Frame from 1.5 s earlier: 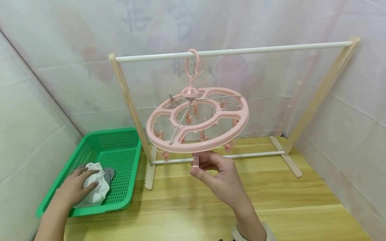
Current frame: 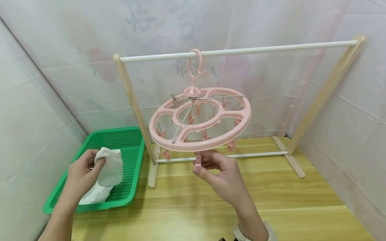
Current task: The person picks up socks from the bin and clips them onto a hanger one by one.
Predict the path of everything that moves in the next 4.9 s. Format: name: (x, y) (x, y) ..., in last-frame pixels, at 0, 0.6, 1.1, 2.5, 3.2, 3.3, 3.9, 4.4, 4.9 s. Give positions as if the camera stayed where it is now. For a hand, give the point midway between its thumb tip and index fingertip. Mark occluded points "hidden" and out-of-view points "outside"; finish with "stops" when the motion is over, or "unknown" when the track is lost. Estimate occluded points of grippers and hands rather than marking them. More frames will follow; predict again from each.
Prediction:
white sock: (110, 167) (116, 171) (130, 173) (177, 180) (182, 178) (182, 179) (180, 178) (182, 181) (185, 181)
left hand: (107, 157) (116, 153) (125, 152) (172, 161) (181, 166) (181, 166) (185, 165) (190, 167) (196, 168)
right hand: (199, 164) (199, 164) (199, 164) (202, 164) (205, 159) (205, 159) (207, 157) (209, 157) (207, 160)

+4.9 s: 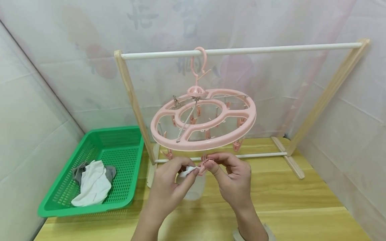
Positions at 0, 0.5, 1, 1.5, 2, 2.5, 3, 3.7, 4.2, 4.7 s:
pink round clip hanger: (202, 115) (202, 115) (200, 114) (203, 116) (204, 113) (201, 114) (198, 115) (200, 114) (211, 112) (210, 112)
white sock: (194, 185) (195, 186) (195, 187) (203, 191) (204, 193) (190, 182) stops
left hand: (201, 170) (203, 170) (201, 166) (205, 163) (211, 154) (198, 152) (187, 152) (197, 152) (208, 151) (207, 151)
right hand: (212, 162) (211, 161) (206, 161) (200, 167) (197, 168) (222, 164) (236, 144) (230, 149) (226, 150) (225, 149)

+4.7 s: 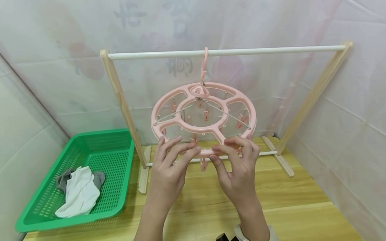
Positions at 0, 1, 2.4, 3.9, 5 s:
left hand: (200, 154) (194, 152) (191, 153) (80, 184) unknown
right hand: (219, 152) (217, 153) (203, 165) (208, 164) (207, 163)

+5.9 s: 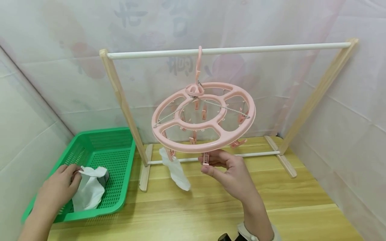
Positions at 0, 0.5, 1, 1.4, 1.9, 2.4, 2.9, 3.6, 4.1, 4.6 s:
white sock: (90, 186) (87, 185) (98, 195) (97, 192) (98, 175) (101, 169) (116, 174) (148, 182) (166, 178) (177, 177)
left hand: (83, 172) (92, 162) (115, 187) (117, 177) (98, 159) (99, 153) (117, 155) (143, 162) (162, 159) (178, 162)

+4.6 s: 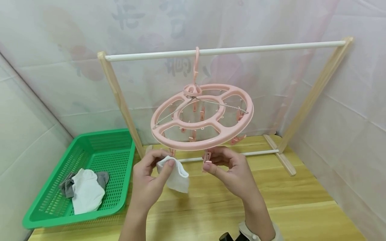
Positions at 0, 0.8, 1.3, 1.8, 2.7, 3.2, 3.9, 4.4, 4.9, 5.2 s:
white sock: (176, 175) (185, 177) (186, 177) (191, 179) (192, 191) (193, 188) (193, 187) (193, 186) (200, 182) (202, 187)
left hand: (177, 161) (186, 165) (189, 165) (194, 166) (199, 171) (201, 173) (200, 172) (201, 173) (195, 175) (205, 166)

